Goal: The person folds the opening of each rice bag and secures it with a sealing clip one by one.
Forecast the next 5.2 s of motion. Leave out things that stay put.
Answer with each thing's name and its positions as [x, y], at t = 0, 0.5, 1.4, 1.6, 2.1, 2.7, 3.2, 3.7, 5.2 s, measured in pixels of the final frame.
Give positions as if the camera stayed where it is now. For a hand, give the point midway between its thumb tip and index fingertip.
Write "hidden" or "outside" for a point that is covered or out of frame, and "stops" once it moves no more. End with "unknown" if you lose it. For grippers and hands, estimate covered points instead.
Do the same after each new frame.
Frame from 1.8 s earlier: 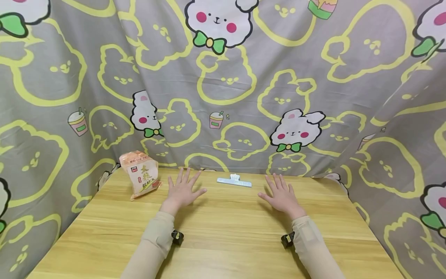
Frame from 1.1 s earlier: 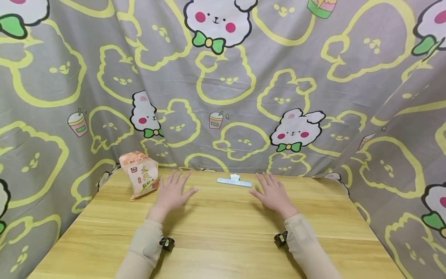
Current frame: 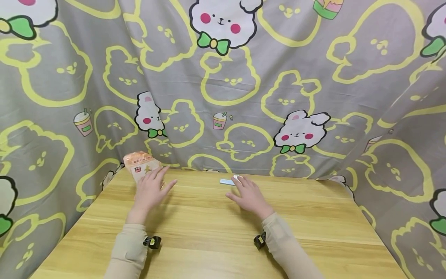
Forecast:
orange and white rice bag: [143, 168] [143, 168] [143, 168] [143, 168] [143, 168] [143, 168] [145, 174] [146, 175] [149, 177]
left hand: [171, 174] [156, 172] [134, 169] [130, 168] [126, 163] [126, 162] [127, 160] [128, 161] [130, 166]
right hand: [229, 186] [219, 189] [205, 189] [202, 190] [194, 191] unknown

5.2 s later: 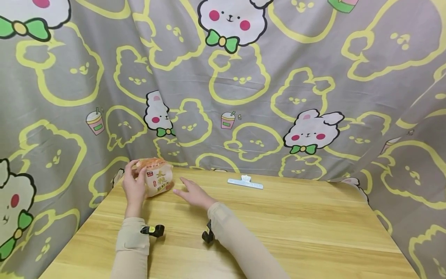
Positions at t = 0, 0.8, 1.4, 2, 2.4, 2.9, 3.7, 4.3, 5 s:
orange and white rice bag: [157, 177] [159, 179] [161, 178] [162, 176] [166, 174] [174, 172] [183, 172] [190, 172] [198, 175]
left hand: [139, 164] [141, 164] [142, 163] [144, 160] [148, 159] [158, 155] [167, 154] [174, 155] [184, 157]
right hand: [176, 183] [172, 178] [173, 174] [175, 173] [179, 173] [186, 171] [196, 172] [202, 173] [212, 178]

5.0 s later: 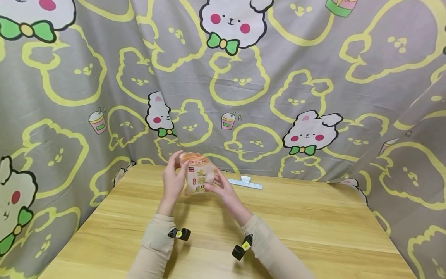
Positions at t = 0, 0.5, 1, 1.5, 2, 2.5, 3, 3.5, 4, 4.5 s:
orange and white rice bag: [199, 174] [204, 176] [209, 178] [214, 182] [218, 184] [222, 186] [225, 189] [228, 191] [229, 193] [230, 194]
left hand: [184, 156] [191, 159] [197, 161] [201, 163] [206, 165] [210, 168] [213, 170] [216, 172] [219, 174] [220, 174]
right hand: [212, 177] [218, 180] [223, 182] [229, 186] [233, 189] [239, 190] [243, 192] [245, 194] [248, 197] [249, 198]

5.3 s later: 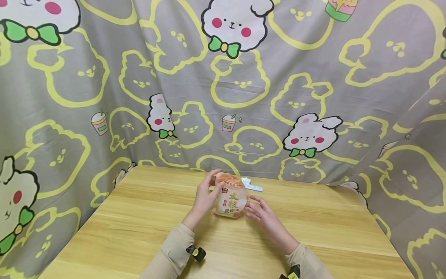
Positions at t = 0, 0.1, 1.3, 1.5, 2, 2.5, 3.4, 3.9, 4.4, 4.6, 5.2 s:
left hand: [223, 177] [223, 177] [227, 174] [230, 175] [235, 179] stops
right hand: [250, 201] [250, 201] [250, 192] [249, 191] [249, 188] [248, 187] [247, 189] [246, 189] [245, 191] stops

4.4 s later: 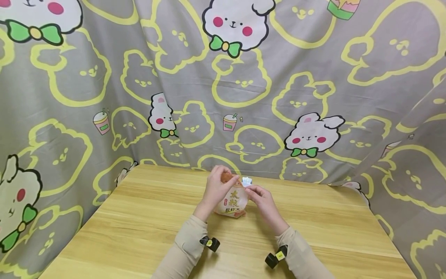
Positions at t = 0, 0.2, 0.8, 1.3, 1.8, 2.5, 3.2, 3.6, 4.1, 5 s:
right hand: [246, 190] [245, 191] [244, 193] [244, 194] [245, 194] [243, 190] [239, 185] stops

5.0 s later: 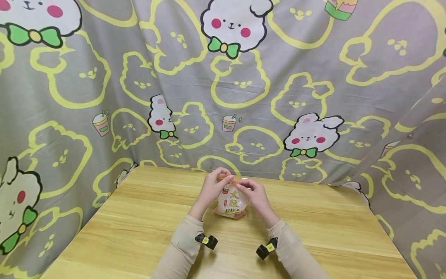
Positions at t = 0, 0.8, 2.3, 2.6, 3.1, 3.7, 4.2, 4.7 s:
right hand: [237, 185] [239, 188] [244, 196] [246, 197] [246, 197] [250, 188] [250, 181] [251, 176]

